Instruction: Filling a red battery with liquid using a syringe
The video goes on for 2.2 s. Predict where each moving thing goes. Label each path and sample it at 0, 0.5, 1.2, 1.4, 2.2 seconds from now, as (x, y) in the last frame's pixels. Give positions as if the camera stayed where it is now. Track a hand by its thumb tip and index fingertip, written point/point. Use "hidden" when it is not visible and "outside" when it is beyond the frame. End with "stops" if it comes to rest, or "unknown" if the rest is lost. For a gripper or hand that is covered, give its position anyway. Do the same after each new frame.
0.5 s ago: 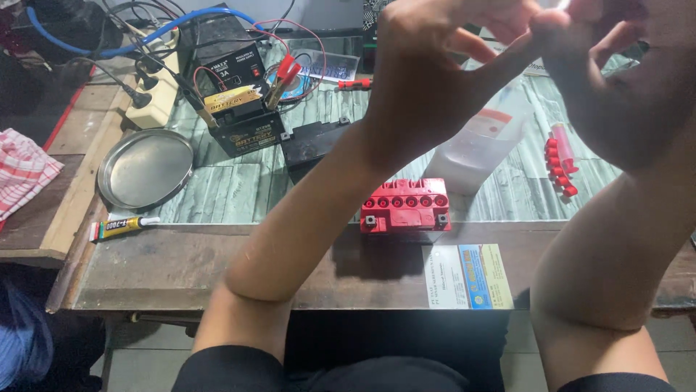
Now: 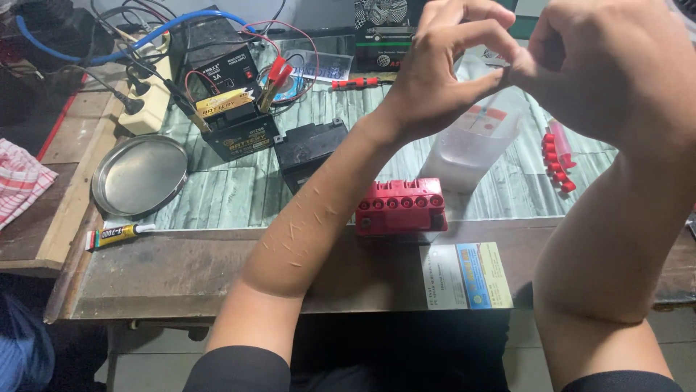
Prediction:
clear plastic syringe: (507, 72) (493, 99) (496, 86) (496, 85) (497, 91)
left hand: (511, 73)/(519, 63) (506, 93)/(501, 86) (506, 100)/(487, 95) (505, 101)/(493, 94) (498, 105)/(492, 99)
right hand: (498, 47)/(558, 70) (494, 74)/(538, 110) (493, 79)/(550, 95) (520, 83)/(548, 87) (533, 49)/(571, 62)

